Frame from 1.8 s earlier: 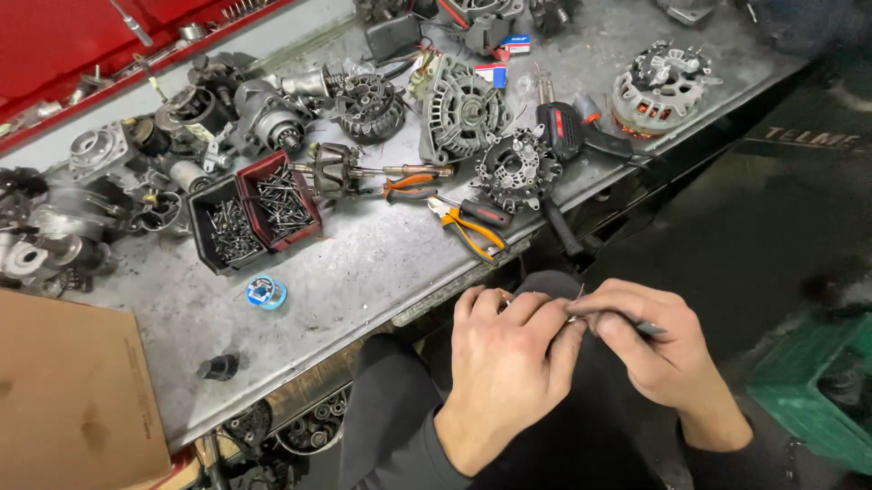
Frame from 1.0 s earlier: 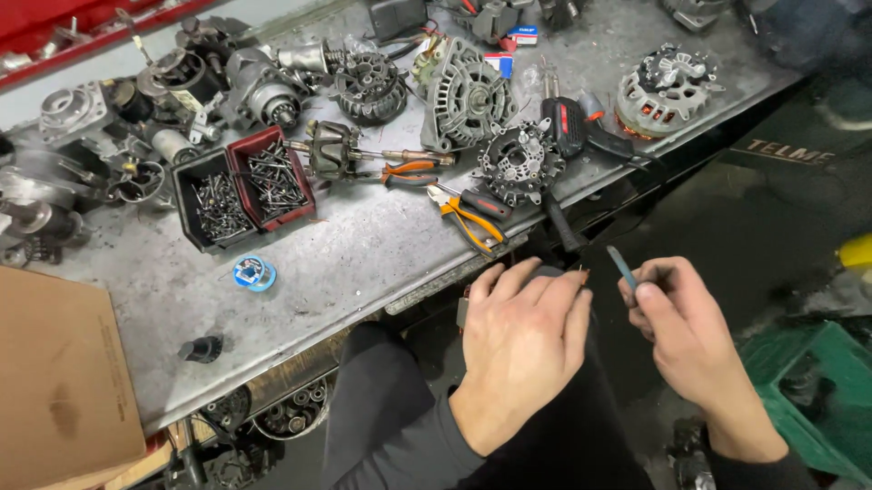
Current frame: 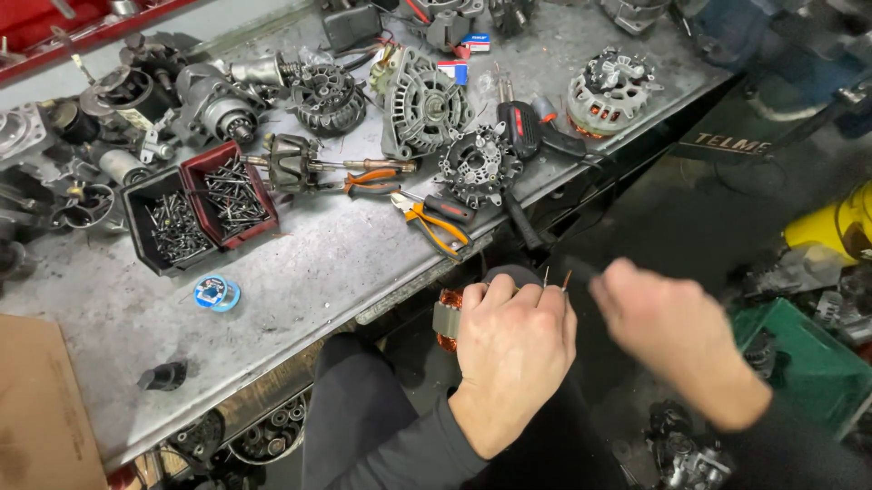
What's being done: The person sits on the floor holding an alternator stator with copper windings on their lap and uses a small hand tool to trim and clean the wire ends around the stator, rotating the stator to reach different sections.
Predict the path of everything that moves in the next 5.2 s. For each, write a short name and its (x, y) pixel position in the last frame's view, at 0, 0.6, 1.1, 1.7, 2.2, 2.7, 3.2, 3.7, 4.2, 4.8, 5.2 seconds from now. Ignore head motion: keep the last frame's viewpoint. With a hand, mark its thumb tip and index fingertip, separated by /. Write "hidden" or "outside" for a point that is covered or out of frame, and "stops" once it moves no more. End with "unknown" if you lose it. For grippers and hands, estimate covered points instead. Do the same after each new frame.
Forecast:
alternator stator with copper windings: (482, 318) (486, 330) (498, 326) (501, 330) (488, 329) (496, 326) (509, 327) (511, 333) (514, 338) (526, 338) (527, 346)
flat blue-gray scraping blade: (583, 272) (592, 287) (599, 296) (604, 280) (591, 299) (622, 297) (649, 291) (643, 309) (640, 308) (636, 306) (629, 336)
left hand: (566, 299)/(551, 310) (576, 310)/(561, 316) (588, 311)/(572, 321) (589, 314)/(574, 320) (583, 323)/(569, 321) (595, 331)/(574, 288) (582, 332)/(578, 282) (598, 338)/(590, 293) (605, 348)/(586, 324) (612, 357)/(601, 332) (607, 359)/(599, 341)
right hand: (597, 287)/(623, 292) (604, 279)/(647, 301) (621, 281)/(658, 305) (599, 290)/(637, 313) (596, 289)/(627, 311) (596, 318)/(591, 299) (599, 307)/(598, 295) (648, 318)/(643, 298) (641, 320)/(680, 347) (640, 330)/(679, 355) (642, 329)/(678, 351)

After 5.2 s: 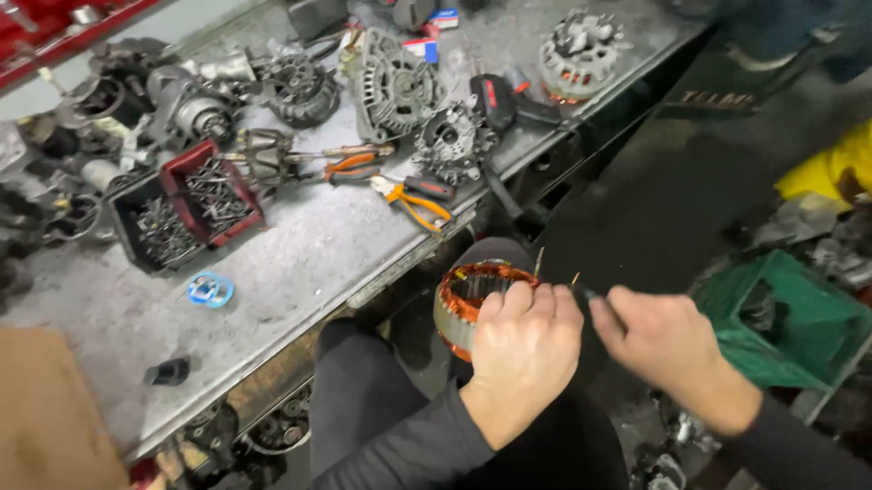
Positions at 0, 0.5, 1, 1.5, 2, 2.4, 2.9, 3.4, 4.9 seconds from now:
alternator stator with copper windings: (485, 310) (489, 303) (488, 313) (489, 312) (489, 316) (472, 298) (459, 254) (462, 254) (477, 253)
flat blue-gray scraping blade: (590, 295) (593, 280) (592, 261) (596, 282) (592, 295) (584, 266) (551, 236) (551, 227) (536, 225)
left hand: (560, 315)/(552, 299) (577, 305)/(563, 306) (577, 304)/(560, 318) (579, 302)/(564, 305) (578, 301)/(562, 317) (547, 282)/(512, 297) (511, 245)/(492, 266) (515, 265)/(507, 238) (539, 254)/(527, 243)
right hand: (601, 287)/(635, 305) (592, 288)/(625, 304) (592, 281)/(625, 297) (599, 282)/(641, 300) (592, 275)/(634, 292) (579, 275)/(595, 294) (547, 248)/(526, 256) (528, 236)/(527, 221) (554, 238)/(584, 246)

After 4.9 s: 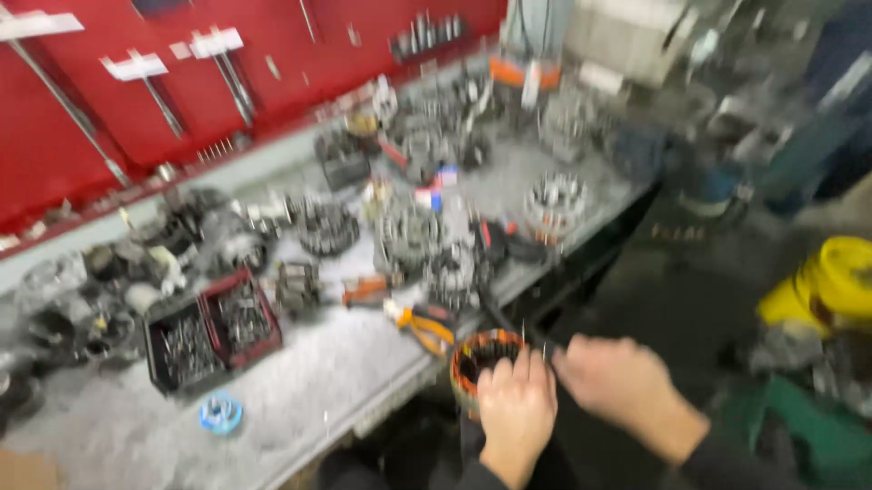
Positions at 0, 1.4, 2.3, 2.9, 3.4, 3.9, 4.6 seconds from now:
alternator stator with copper windings: (490, 367) (487, 371) (489, 376) (493, 375) (507, 377) (487, 377) (498, 383)
flat blue-gray scraping blade: (542, 342) (560, 359) (572, 329) (573, 337) (575, 419) (566, 418) (553, 416)
left hand: (548, 369)/(537, 358) (543, 365)/(533, 352) (544, 374)/(532, 361) (545, 371)/(535, 361) (499, 360)/(486, 376) (474, 384)/(488, 373) (490, 402)/(501, 378)
right hand: (561, 354)/(589, 362) (573, 357)/(604, 368) (572, 346)/(603, 358) (576, 348)/(598, 363) (547, 444)/(566, 398) (509, 416)/(512, 376) (511, 433)/(532, 404)

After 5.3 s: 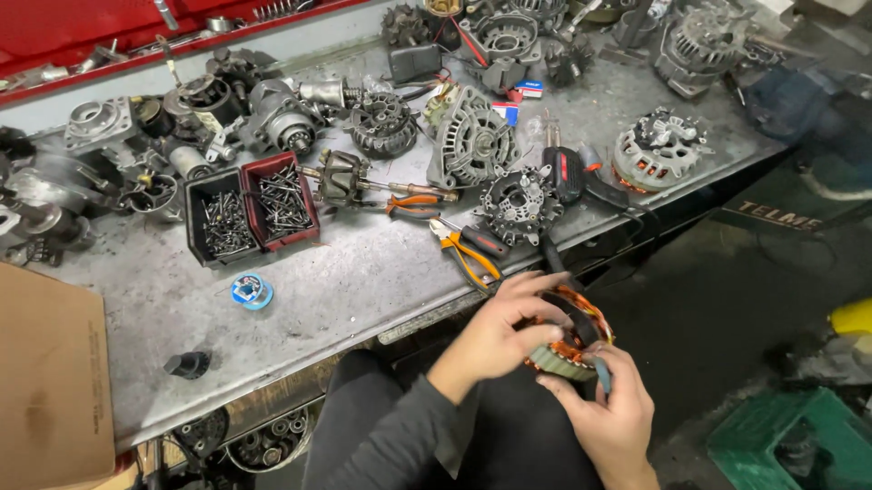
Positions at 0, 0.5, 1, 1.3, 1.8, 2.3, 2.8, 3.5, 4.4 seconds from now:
alternator stator with copper windings: (564, 332) (569, 333) (560, 326) (564, 328) (555, 334) (555, 327) (557, 324) (543, 319) (554, 321)
flat blue-gray scraping blade: (602, 374) (610, 384) (646, 320) (668, 309) (653, 289) (638, 286) (636, 274) hidden hidden
left hand: (560, 344)/(567, 326) (581, 343)/(563, 329) (555, 319)/(541, 327) (548, 331)/(540, 327) (527, 321)/(535, 339) (528, 328)/(532, 336) (548, 337)/(545, 325) (537, 320)/(537, 314) (544, 331)/(549, 322)
right hand: (548, 375)/(594, 353) (571, 373)/(602, 351) (594, 322)/(610, 331) (625, 309)/(625, 306) (603, 294)/(612, 294) (596, 300)/(598, 296) (611, 287)/(633, 280) (556, 319)/(575, 320) (565, 313)/(604, 327)

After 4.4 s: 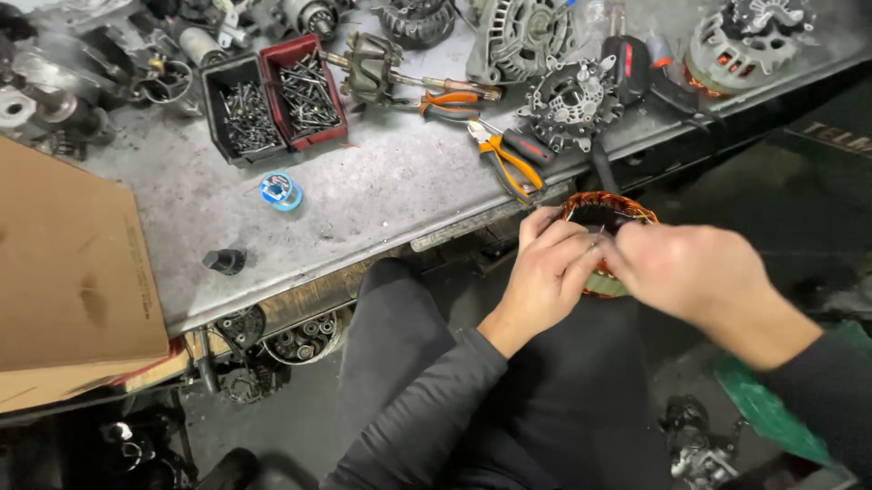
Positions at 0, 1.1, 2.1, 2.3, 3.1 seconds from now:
right hand: (622, 233)/(665, 250) (630, 243)/(657, 250) (658, 298)/(649, 261) (636, 260)/(666, 271) (634, 229)/(682, 256)

